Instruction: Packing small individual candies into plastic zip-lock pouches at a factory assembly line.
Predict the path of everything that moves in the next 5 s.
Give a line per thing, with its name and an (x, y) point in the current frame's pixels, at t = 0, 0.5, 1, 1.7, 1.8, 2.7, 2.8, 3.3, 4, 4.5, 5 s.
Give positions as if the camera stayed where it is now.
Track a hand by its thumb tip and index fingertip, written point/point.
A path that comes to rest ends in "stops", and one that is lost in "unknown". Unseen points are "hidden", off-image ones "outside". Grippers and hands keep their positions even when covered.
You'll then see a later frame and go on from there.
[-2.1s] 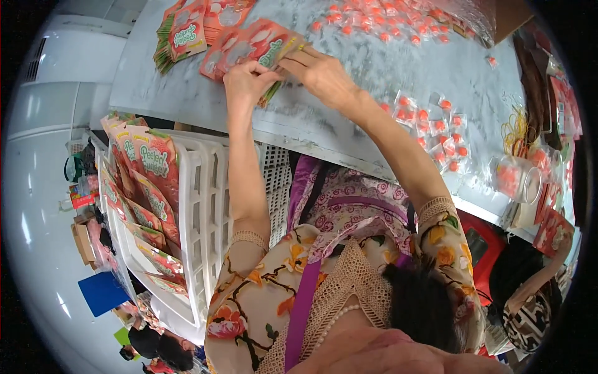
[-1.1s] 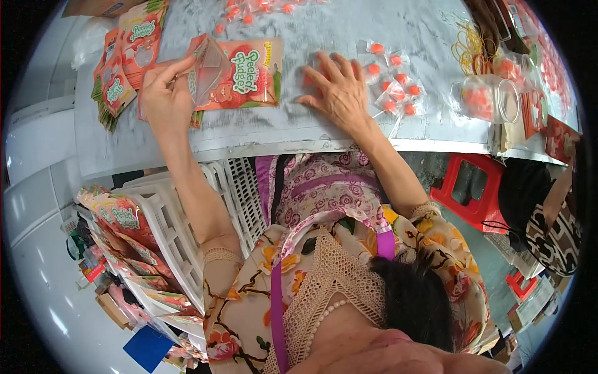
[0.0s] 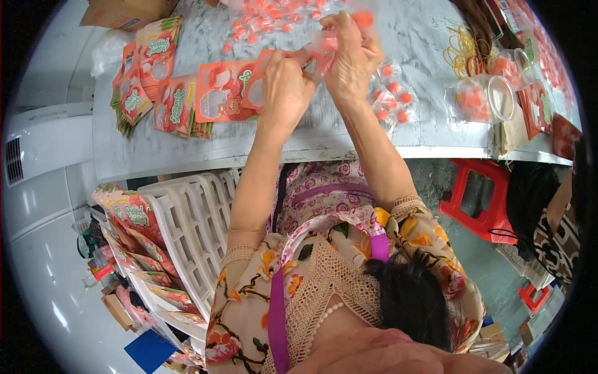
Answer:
red printed zip-lock candy pouch: (278, 77) (287, 74) (297, 90) (306, 54) (318, 54) (292, 39) (269, 35) (296, 49) (292, 42) (299, 46) (304, 35)
handful of wrapped orange candies: (344, 36) (322, 56) hidden hidden hidden hidden hidden hidden hidden hidden hidden
handful of wrapped orange candies: (392, 101) (392, 101) (392, 101) (403, 99) (420, 78) hidden hidden hidden hidden hidden hidden
small bunch of wrapped orange candies: (369, 70) (369, 70) (369, 70) (369, 70) (369, 70) (369, 70) (369, 70) (368, 78) (279, 30) hidden hidden
left hand: (306, 71)/(312, 57) (296, 63)/(300, 52) (294, 58)/(298, 52) (286, 47)/(295, 37) (296, 46)/(304, 35) (267, 23)/(277, 14) (247, 9)/outside (273, 33)/(281, 17) (270, 34)/(277, 14) (253, 28)/(264, 23) (270, 29)/(277, 27)
right hand: (344, 17)/(331, 21) (329, 42)/(322, 36) (310, 55)/(311, 35) (386, 86)/(391, 72) (401, 60)/(406, 53) (381, 18)/(389, 7) (381, 42)/(387, 25) (358, 71)/(362, 65) (301, 15)/(295, 9) (332, 56)/(327, 49) (342, 32)/(340, 34)

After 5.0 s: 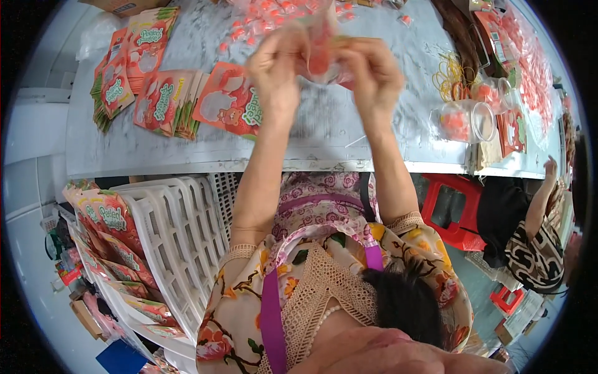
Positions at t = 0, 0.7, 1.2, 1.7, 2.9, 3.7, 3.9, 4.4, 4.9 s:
red printed zip-lock candy pouch: (319, 47) (316, 92) (311, 105) (303, 108) (281, 103) (99, 332) (103, 310) hidden hidden
bunch of wrapped orange candies: hidden hidden hidden hidden hidden hidden hidden (313, 28) (356, 85)
left hand: (286, 34)/(291, 33) (307, 76)/(306, 65) (306, 87)/(305, 75) (302, 95)/(301, 82) (270, 95)/(273, 85) (74, 329)/(72, 321) (84, 310)/(85, 308) (208, 227)/(207, 211) (266, 113)/(264, 93)
right hand: (356, 50)/(354, 52) (339, 77)/(343, 50) (329, 81)/(337, 68) (323, 91)/(330, 77) (316, 86)/(324, 74) (240, 54)/(227, 42) (320, 26)/(317, 17) (300, 37)/(303, 24) (408, 61)/(401, 53)

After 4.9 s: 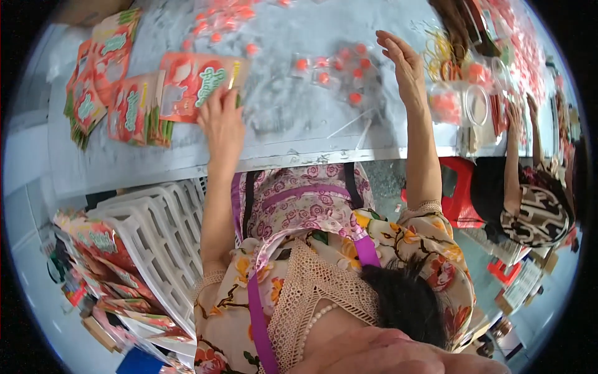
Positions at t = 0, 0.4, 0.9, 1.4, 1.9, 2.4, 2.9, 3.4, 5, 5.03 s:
bunch of wrapped orange candies: (335, 68) (335, 68) (342, 76) (346, 76) (340, 85) (340, 85) (340, 85) (348, 87) (349, 95) (349, 95)
left hand: (240, 109)/(235, 88) (314, 111)/(321, 99) (346, 106)/(357, 93) (247, 55)/(250, 46) (231, 49)/(229, 42) (223, 26)/(222, 19) (278, 62)/(279, 54) (332, 88)/(332, 66) (250, 25)/(250, 12) (255, 23)/(255, 9)
right hand: (392, 41)/(383, 31) (369, 66)/(365, 48) (363, 86)/(362, 72) (330, 67)/(318, 50) (388, 61)/(382, 47) (425, 111)/(424, 102) stops

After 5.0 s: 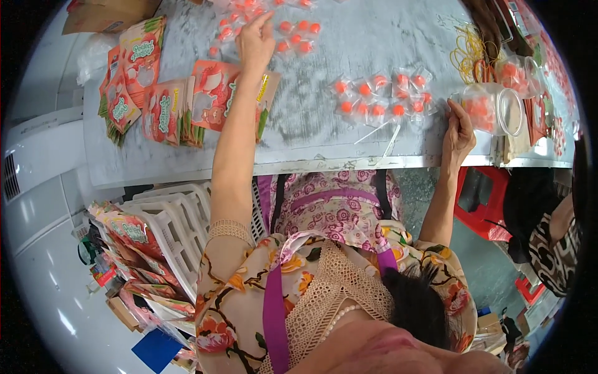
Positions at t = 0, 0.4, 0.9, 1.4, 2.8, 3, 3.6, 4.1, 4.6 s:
red printed zip-lock candy pouch: (230, 97) (230, 97) (230, 97) (230, 97) (269, 93) (265, 95) (253, 52) (269, 49) (258, 63)
bunch of wrapped orange candies: (378, 96) (378, 96) (373, 104) (358, 90) (320, 92) (314, 98) (312, 97) (310, 97) (299, 99)
left hand: (278, 27)/(277, 13) (343, 63)/(341, 48) (348, 77)/(346, 59) (330, 63)/(333, 51) (301, 105)/(295, 110) (295, 103)/(293, 104) (305, 89)/(300, 83) (316, 91)/(311, 85) (301, 92)/(296, 91)
right hand: (455, 114)/(452, 103) (452, 113)/(450, 102) (353, 138)/(371, 79) (343, 108)/(337, 76) (313, 99)/(308, 87) (313, 105)/(305, 93) (298, 92)/(303, 89) (311, 77)/(310, 83) (320, 73)/(306, 76)

